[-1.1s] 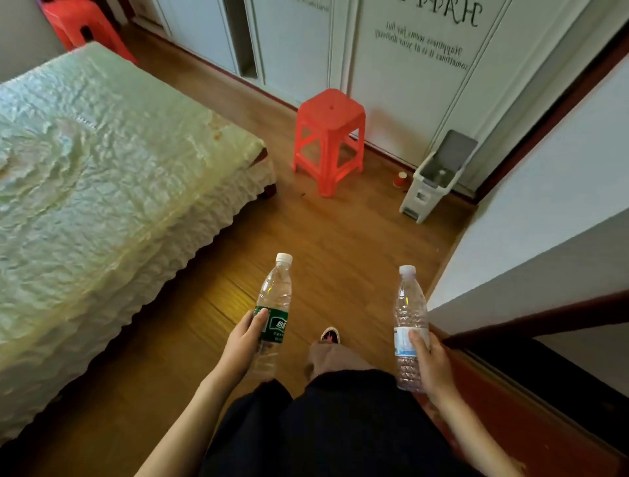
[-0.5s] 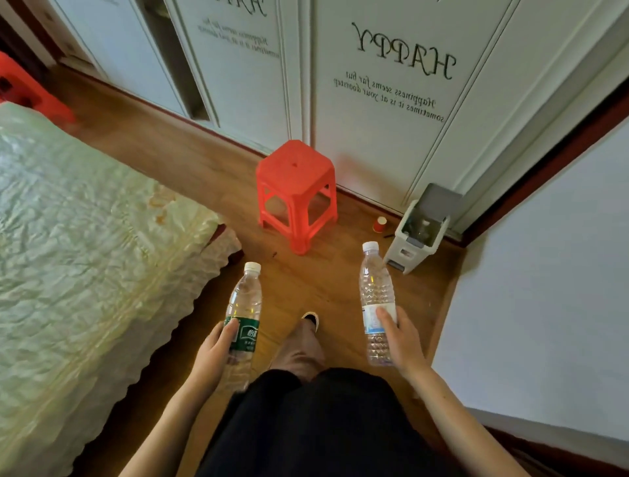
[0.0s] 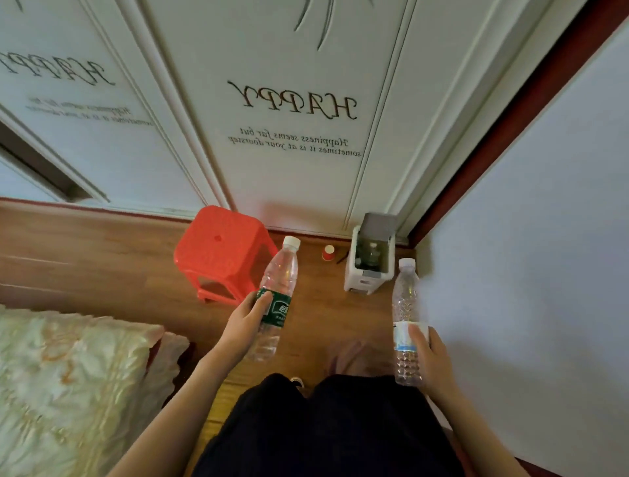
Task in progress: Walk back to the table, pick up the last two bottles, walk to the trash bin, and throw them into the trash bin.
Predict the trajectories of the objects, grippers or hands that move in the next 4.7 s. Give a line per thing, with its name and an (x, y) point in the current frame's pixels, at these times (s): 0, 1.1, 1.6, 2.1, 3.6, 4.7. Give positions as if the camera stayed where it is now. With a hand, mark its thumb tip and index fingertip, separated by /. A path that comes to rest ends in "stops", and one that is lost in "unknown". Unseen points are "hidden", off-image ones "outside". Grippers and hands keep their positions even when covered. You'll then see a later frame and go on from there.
clear plastic bottle with green label: (275, 299) (369, 224) (378, 246) (373, 252) (375, 253) (377, 247)
clear plastic bottle with white and blue label: (409, 324) (414, 235) (407, 258) (403, 253) (400, 249) (370, 259)
left hand: (269, 294)/(274, 293) (368, 232)/(364, 229) (377, 256)/(372, 248) (371, 262)/(362, 255) (377, 258)/(370, 252) (350, 242)/(351, 249)
right hand: (410, 327)/(410, 330) (412, 238)/(415, 242) (405, 263)/(407, 264) (401, 259)/(402, 258) (399, 253)/(400, 253) (370, 259)/(373, 261)

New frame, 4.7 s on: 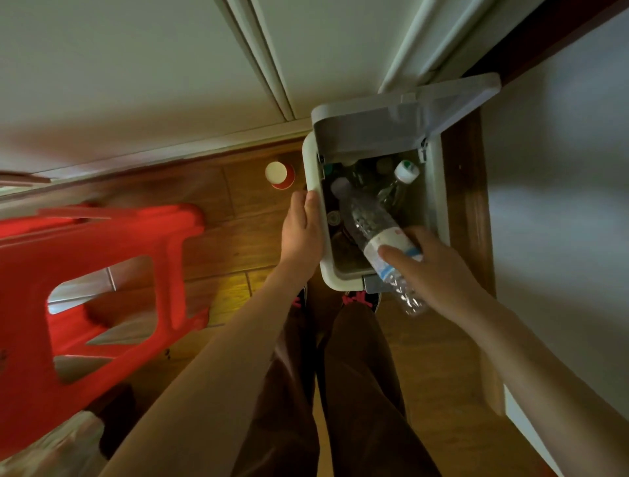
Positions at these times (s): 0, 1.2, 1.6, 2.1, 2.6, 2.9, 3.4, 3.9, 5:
clear plastic bottle with white and blue label: (380, 243) (360, 210) (363, 214) (358, 214) (358, 214) (361, 215) (361, 215) hidden hidden
grey trash bin lid: (393, 118) (393, 118) (393, 118) (393, 118) (393, 118) (393, 118) (389, 118) (392, 204) (380, 201)
left hand: (310, 192)/(320, 203) (311, 191)/(321, 199) (309, 195)/(319, 207) (310, 194)/(319, 208) (310, 195)/(318, 209) (312, 193)/(320, 208) (298, 121)/(307, 117) (349, 220)/(354, 190) (342, 228)/(338, 188)
right hand: (382, 247)/(392, 232) (360, 222)/(376, 192) (364, 241)/(380, 208) (362, 244)/(375, 208) (366, 241)/(375, 213) (427, 219)/(430, 202) (442, 222)/(450, 199) (456, 227)/(449, 204) (436, 221)/(450, 196)

